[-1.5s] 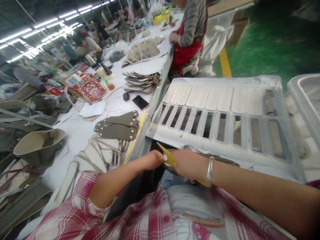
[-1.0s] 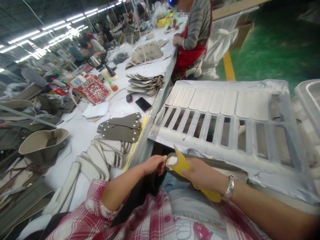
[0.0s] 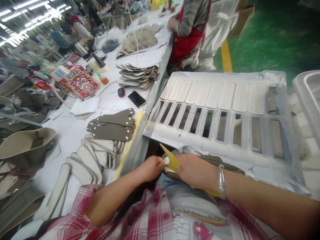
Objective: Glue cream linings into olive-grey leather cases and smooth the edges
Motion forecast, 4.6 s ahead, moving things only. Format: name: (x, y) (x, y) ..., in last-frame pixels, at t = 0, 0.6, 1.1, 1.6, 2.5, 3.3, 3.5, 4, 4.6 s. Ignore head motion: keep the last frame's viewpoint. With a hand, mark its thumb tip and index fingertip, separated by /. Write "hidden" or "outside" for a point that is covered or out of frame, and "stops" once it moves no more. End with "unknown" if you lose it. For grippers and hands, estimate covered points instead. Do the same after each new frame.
yellow forked smoothing tool: (175, 165) (182, 164) (179, 162) (179, 165) (210, 195) (178, 197) (171, 198) (157, 199) (160, 190)
olive-grey leather case with cream lining: (206, 165) (197, 162) (189, 164) (190, 170) (190, 172) (193, 174) (193, 175) (195, 177) (199, 176)
left hand: (166, 162)/(160, 169) (161, 157)/(157, 166) (159, 156)/(169, 151) (159, 157)/(168, 155) (163, 160)/(166, 156) unknown
right hand: (179, 167)/(177, 168) (179, 165)/(177, 167) (177, 163)/(177, 163) (176, 167)/(176, 167) (190, 181)/(196, 187) unknown

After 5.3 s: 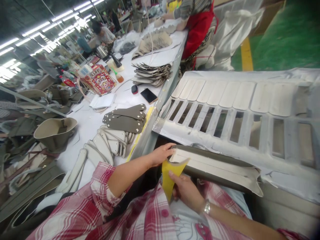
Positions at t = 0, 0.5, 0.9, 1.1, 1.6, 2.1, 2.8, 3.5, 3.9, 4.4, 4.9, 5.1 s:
yellow forked smoothing tool: (169, 177) (174, 174) (173, 170) (171, 171) (170, 172) (166, 172) (164, 174) (170, 176) (172, 178) (176, 177) (183, 174) (178, 176)
olive-grey leather case with cream lining: (214, 168) (218, 167) (218, 168) (218, 168) (217, 169) (215, 169) (217, 169) (218, 169) (218, 169) (219, 167) (223, 167) (217, 170)
left hand: (176, 150)/(179, 147) (177, 150)/(180, 147) (177, 150)/(179, 147) (177, 150)/(179, 147) (177, 149)/(179, 148) (176, 150)/(179, 148) (177, 150)/(179, 147) (176, 149)/(178, 148) (176, 148)/(178, 148) (175, 147)/(179, 147) (177, 145)/(179, 146) (172, 144)/(180, 147)
right hand: (168, 170)/(168, 185) (173, 169)/(172, 185) (169, 171)/(167, 180) (167, 171)/(164, 181) (166, 170)/(163, 181) (165, 169)/(160, 176) (165, 167)/(159, 169) (169, 169)/(166, 171) (171, 169)/(168, 173) (174, 168)/(172, 173) (177, 166)/(177, 172) (176, 169)/(176, 176)

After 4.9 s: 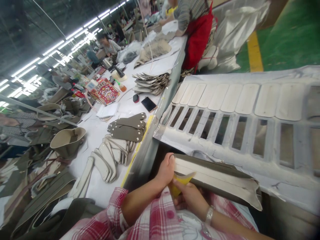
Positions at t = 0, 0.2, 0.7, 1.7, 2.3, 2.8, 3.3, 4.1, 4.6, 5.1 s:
yellow forked smoothing tool: (177, 184) (172, 186) (168, 187) (169, 163) (157, 142) (156, 147) (154, 151) (156, 158) (166, 157) (165, 140)
olive-grey leather case with cream lining: (216, 179) (210, 181) (207, 180) (186, 179) (184, 178) (186, 177) (182, 179) (186, 178) (193, 177) (192, 173)
left hand: (172, 155)/(175, 155) (166, 154)/(176, 157) (175, 156)/(174, 159) (161, 173)/(163, 160) (162, 165)/(165, 157) (162, 165)/(165, 159) (160, 167)/(164, 159) (161, 171)/(165, 158) (167, 171)/(165, 155) (166, 170)/(165, 154)
right hand: (171, 177)/(172, 182) (170, 180)/(170, 186) (166, 180)/(166, 186) (165, 164)/(163, 156) (150, 143)/(152, 140) unknown

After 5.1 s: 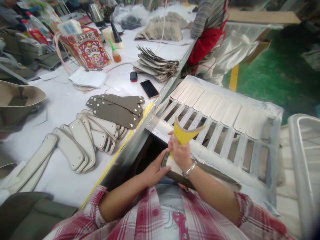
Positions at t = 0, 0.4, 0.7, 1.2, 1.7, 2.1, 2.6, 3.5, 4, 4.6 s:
yellow forked smoothing tool: (182, 137) (183, 138) (194, 137) (221, 134) (295, 236) (271, 215) (259, 207) (253, 197) (255, 200) (254, 190)
olive-grey leather case with cream lining: (199, 175) (201, 176) (200, 177) (202, 180) (203, 182) (217, 192) (211, 187) (204, 186) (210, 188) (210, 184)
left hand: (170, 169)/(167, 150) (169, 170)/(168, 152) (170, 171)/(167, 152) (168, 157)/(172, 152) (236, 223)/(237, 183) (264, 201)/(259, 200) (252, 179)/(242, 194) (242, 181)/(227, 187) (247, 186)/(235, 195) (248, 171)/(234, 181)

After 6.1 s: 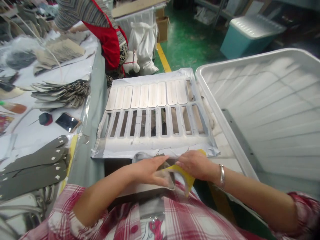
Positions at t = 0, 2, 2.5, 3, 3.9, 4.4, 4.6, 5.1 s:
yellow forked smoothing tool: (185, 173) (178, 191) (171, 182) (203, 181) (175, 147) (161, 135) (157, 137) (168, 151)
olive-grey leather case with cream lining: (142, 187) (134, 184) (133, 181) (131, 188) (132, 183) (134, 181) (135, 182) (135, 177)
left hand: (169, 187)/(170, 157) (164, 197)/(165, 159) (164, 191)/(165, 158) (166, 194)/(158, 162) (167, 191)/(160, 163) (168, 193)/(163, 168) (168, 192)/(163, 167) (168, 188)/(163, 165)
right hand: (177, 162)/(183, 166) (173, 187)/(175, 188) (167, 179)/(167, 177) (188, 180)/(187, 170) (165, 146)/(163, 147) (154, 137)/(153, 139) (148, 142)/(148, 145) (154, 149)/(151, 149)

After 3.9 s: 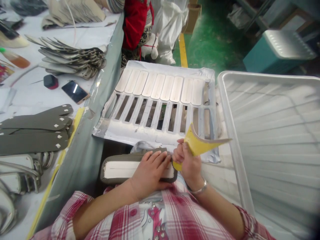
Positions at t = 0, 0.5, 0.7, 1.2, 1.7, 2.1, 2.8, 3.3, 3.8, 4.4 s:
yellow forked smoothing tool: (195, 145) (183, 130) (177, 131) (185, 148) (186, 141) (160, 138) (182, 135) (206, 159) (188, 156) (184, 147)
right hand: (184, 142)/(180, 142) (175, 130)/(172, 132) (168, 133)/(165, 136) (171, 142)/(167, 141) (176, 138)/(173, 138) (157, 142)/(155, 144) (173, 137)/(171, 138) (193, 154)/(191, 153) (180, 152)/(178, 150) (173, 144)/(170, 143)

